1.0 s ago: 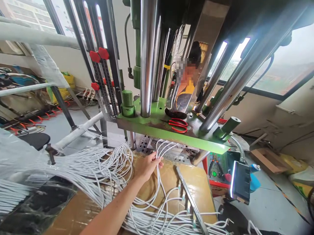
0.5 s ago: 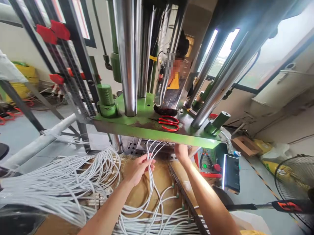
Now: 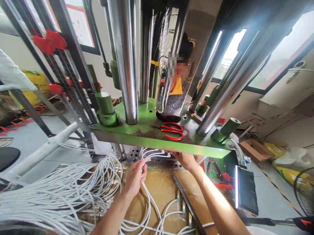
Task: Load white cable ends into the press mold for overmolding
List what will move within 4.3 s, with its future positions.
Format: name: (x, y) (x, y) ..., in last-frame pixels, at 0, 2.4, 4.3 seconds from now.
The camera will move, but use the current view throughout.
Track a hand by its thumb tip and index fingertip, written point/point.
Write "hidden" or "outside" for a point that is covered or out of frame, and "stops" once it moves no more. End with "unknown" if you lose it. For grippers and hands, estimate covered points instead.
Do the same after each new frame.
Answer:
small bunch of white cables: (143, 166) (111, 192) hidden
small bunch of white cables: (166, 214) (163, 218) (159, 165)
left hand: (146, 159)/(149, 160) (125, 165)/(124, 165) (152, 146)/(151, 145)

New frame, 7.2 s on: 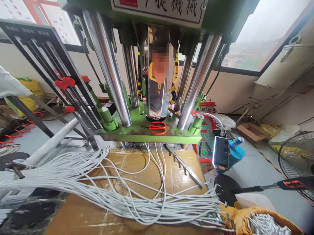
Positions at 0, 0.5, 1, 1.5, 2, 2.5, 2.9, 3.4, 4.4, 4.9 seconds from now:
metal fixture bar with prongs: (184, 165) (184, 165) (177, 155) (178, 158) (178, 158) (178, 158) (178, 158) (176, 156) (173, 178) (175, 180)
small bunch of white cables: hidden hidden (174, 204) (163, 227) outside outside (155, 229) (155, 210) (164, 214) (165, 212)

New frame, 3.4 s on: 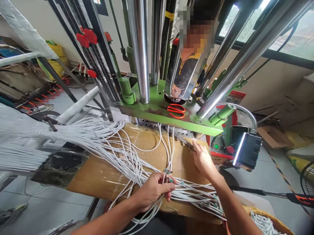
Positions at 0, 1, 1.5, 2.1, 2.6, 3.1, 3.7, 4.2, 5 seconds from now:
metal fixture bar with prongs: (187, 144) (182, 164) (184, 166) (186, 166) (187, 165) (188, 166) (187, 165) (191, 166) (191, 166)
small bunch of white cables: (163, 186) (170, 191) (171, 189) (169, 178) (168, 182) (169, 182) (169, 182) (171, 176) (171, 175)
left hand: (178, 186)/(178, 185) (178, 193)/(189, 195) (179, 190)/(186, 181) (180, 169)/(178, 170) (175, 178)/(185, 177) (171, 180)/(186, 178) (170, 181)/(185, 178) (181, 172)/(182, 169) (174, 167)/(185, 167)
right hand: (195, 151)/(191, 142) (187, 186)/(185, 168) (185, 189)/(185, 168) (186, 188)/(186, 168) (186, 187)/(185, 168) (187, 188)/(186, 168) (187, 187)/(186, 167) (190, 187)/(188, 169) (190, 187)/(189, 168)

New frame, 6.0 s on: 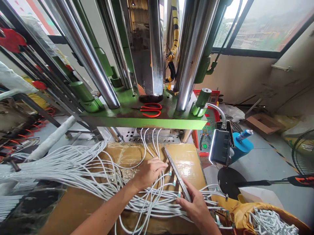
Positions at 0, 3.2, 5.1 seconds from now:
metal fixture bar with prongs: (153, 133) (168, 151) (176, 163)
metal fixture bar with prongs: (177, 174) (180, 182) hidden
small bunch of white cables: (151, 146) (143, 156) (107, 156)
left hand: (164, 167)/(170, 168) (148, 155)/(153, 157) (105, 145)/(110, 143)
right hand: (178, 199)/(177, 178) (183, 159)/(182, 169) unknown

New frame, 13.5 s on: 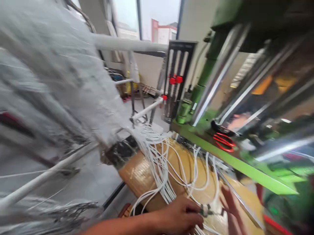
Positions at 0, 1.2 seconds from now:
metal fixture bar with prongs: (239, 199) (238, 217)
small bunch of white cables: (195, 211) (205, 223)
left hand: (206, 222)/(203, 233) (219, 233)/outside
right hand: (201, 208)/(205, 190) outside/(226, 216)

